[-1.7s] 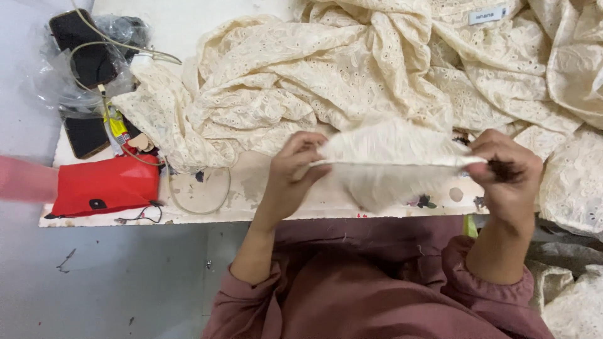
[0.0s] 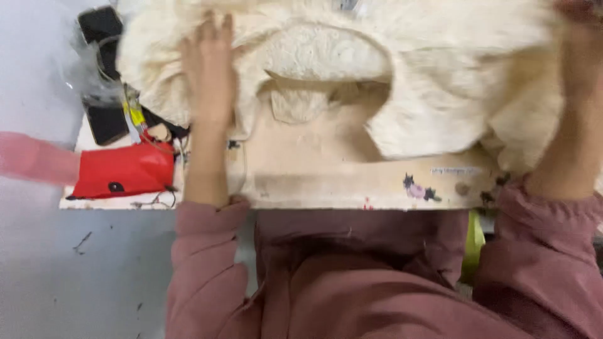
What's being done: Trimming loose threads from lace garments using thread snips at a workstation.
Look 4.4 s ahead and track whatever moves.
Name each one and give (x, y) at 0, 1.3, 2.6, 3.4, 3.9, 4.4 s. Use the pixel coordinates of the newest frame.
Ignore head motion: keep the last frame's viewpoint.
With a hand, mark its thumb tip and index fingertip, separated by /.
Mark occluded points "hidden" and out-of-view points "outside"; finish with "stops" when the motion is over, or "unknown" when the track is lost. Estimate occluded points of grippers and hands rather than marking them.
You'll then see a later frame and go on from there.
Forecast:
cream lace garment: (339, 52) (367, 101) (319, 117) (322, 119) stops
black thread snips: hidden (454, 221) (457, 225) (405, 166) (406, 194) (420, 180)
left hand: (205, 65)/(228, 13) (416, 174)/(426, 170) (341, 161)/(363, 164) (342, 173)/(371, 174) (345, 180)/(371, 204) (337, 196)/(347, 192)
right hand: (553, 12)/(559, 1) (408, 211)/(446, 186) (416, 197)/(415, 201) (400, 172)/(419, 157) (387, 189)/(402, 163) (417, 191)/(433, 170)

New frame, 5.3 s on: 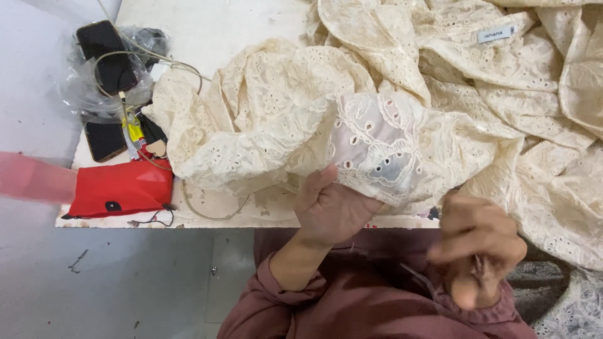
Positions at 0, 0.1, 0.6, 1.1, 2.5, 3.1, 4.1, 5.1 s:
cream lace garment: (325, 132) (328, 128) (332, 132) (339, 132) (341, 124) (333, 115) (360, 101) (366, 119)
black thread snips: (481, 267) (454, 207) (449, 213) (437, 213) (522, 166) (498, 159) hidden (421, 181)
left hand: (333, 169)/(368, 141) (333, 170)/(366, 138) (331, 176)/(362, 157) (334, 175)/(375, 156) (266, 157)/(274, 147) (307, 158)/(308, 165) (341, 158)/(344, 156) (384, 164)/(372, 149)
right hand: (455, 277)/(442, 243) (444, 230)/(474, 200) (442, 214)/(455, 207) (410, 200)/(419, 180) (493, 133)/(491, 141) (489, 119)/(474, 124) (509, 62)/(520, 57) (413, 192)/(435, 175)

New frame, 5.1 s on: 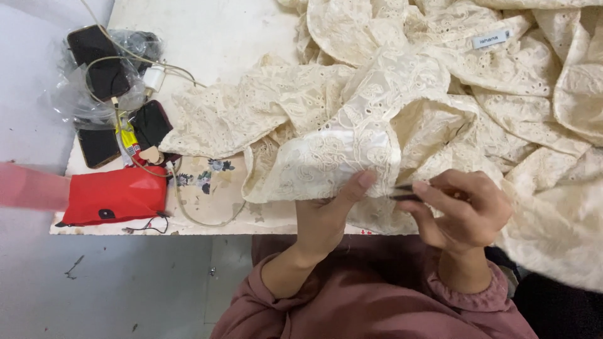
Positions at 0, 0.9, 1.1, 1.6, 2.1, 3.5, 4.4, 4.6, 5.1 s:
cream lace garment: (353, 132) (351, 131) (351, 131) (353, 137) (356, 141) (349, 145) (344, 161) (340, 169) (345, 174)
black thread snips: (411, 192) (417, 194) (418, 194) (444, 191) (427, 187) (407, 172) (452, 166) (421, 168) (438, 171)
left hand: (371, 177)/(359, 161) (359, 173)/(357, 158) (360, 176)/(372, 170) (392, 194)/(376, 169) (371, 183)/(359, 186) (302, 157)/(300, 171) (333, 168)/(319, 134) (318, 158)/(324, 180) (328, 167)/(317, 161)
right hand: (403, 202)/(424, 187) (418, 235)/(438, 199) (406, 204)/(430, 177) (409, 170)/(398, 168) (416, 201)/(443, 181) (369, 181)/(375, 174) (407, 175)/(399, 181) (381, 179)/(377, 159) (399, 176)/(399, 167)

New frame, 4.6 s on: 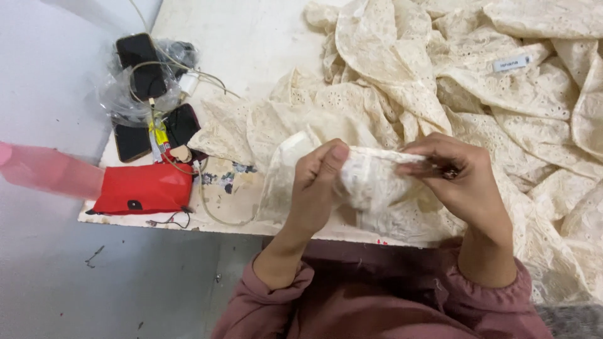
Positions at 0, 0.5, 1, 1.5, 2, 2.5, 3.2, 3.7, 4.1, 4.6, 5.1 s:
cream lace garment: (367, 165) (372, 169) (369, 166) (377, 168) (379, 163) (384, 164) (386, 158) (401, 162) (405, 164) (403, 162) (399, 160)
black thread snips: (445, 169) (461, 172) (442, 174) (455, 207) (444, 194) (423, 173) (471, 197) (526, 186) (508, 196) (472, 193) (455, 191)
left hand: (349, 151)/(353, 173) (359, 159)/(347, 155) (361, 146)/(367, 169) (409, 196)/(388, 182) (409, 184)/(391, 170) (416, 181)/(400, 166) (404, 173)/(390, 151) (433, 186)/(404, 150) (436, 187)/(408, 154) (433, 186)/(404, 155) (430, 189)/(402, 154)
right hand: (405, 179)/(401, 159) (423, 176)/(424, 167) (416, 175)/(415, 160) (414, 201)/(426, 170) (448, 196)/(458, 181) (424, 177)/(437, 172) (435, 183)/(480, 149) (486, 180)/(492, 159) (477, 175)/(468, 178) (464, 201)/(473, 189) (455, 194)/(466, 188)

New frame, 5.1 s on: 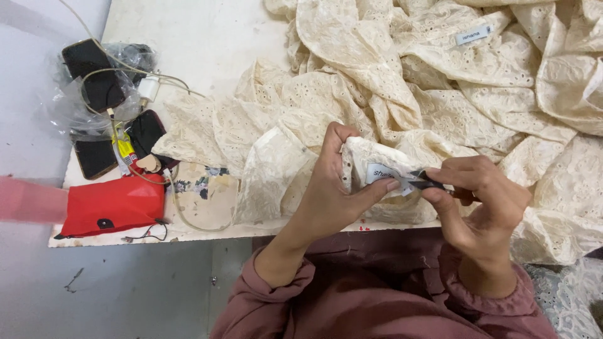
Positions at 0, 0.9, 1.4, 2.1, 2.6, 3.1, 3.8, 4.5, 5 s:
cream lace garment: (363, 155) (356, 145) (385, 155) (370, 158) (374, 112) (314, 59) (350, 111) (329, 132) (333, 141)
black thread snips: (424, 180) (419, 177) (488, 167) (519, 197) hidden hidden hidden (400, 194) (388, 169)
left hand: (397, 182)/(366, 149) (375, 147)/(344, 109) (391, 140)/(377, 127) (410, 162)/(374, 146) (270, 98)/(272, 68) (219, 37)/outside (211, 110)/(216, 101) (310, 104)/(305, 106) (337, 132)/(324, 133)
right hand: (424, 184)/(435, 176) (408, 168)/(417, 152) (447, 174)/(445, 183) (488, 178)/(465, 180) unknown

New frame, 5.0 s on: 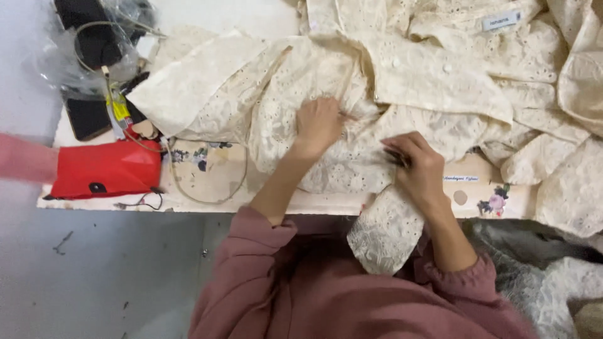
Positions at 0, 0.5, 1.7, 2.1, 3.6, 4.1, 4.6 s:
cream lace garment: (344, 122) (340, 113) (338, 122) (343, 111) (327, 126) (322, 115) (396, 122)
black thread snips: (399, 156) (449, 215) (437, 192) (432, 174) (461, 114) (417, 148) hidden
left hand: (349, 113)/(335, 113) (331, 135)/(315, 128) (360, 212)/(358, 205) (361, 162)/(349, 150) unknown
right hand: (389, 152)/(387, 148) (414, 193)/(418, 194) (413, 182)/(415, 178) (413, 169)/(434, 164) (438, 93)/(439, 93) (414, 143)/(396, 138) (538, 88)/(532, 67)

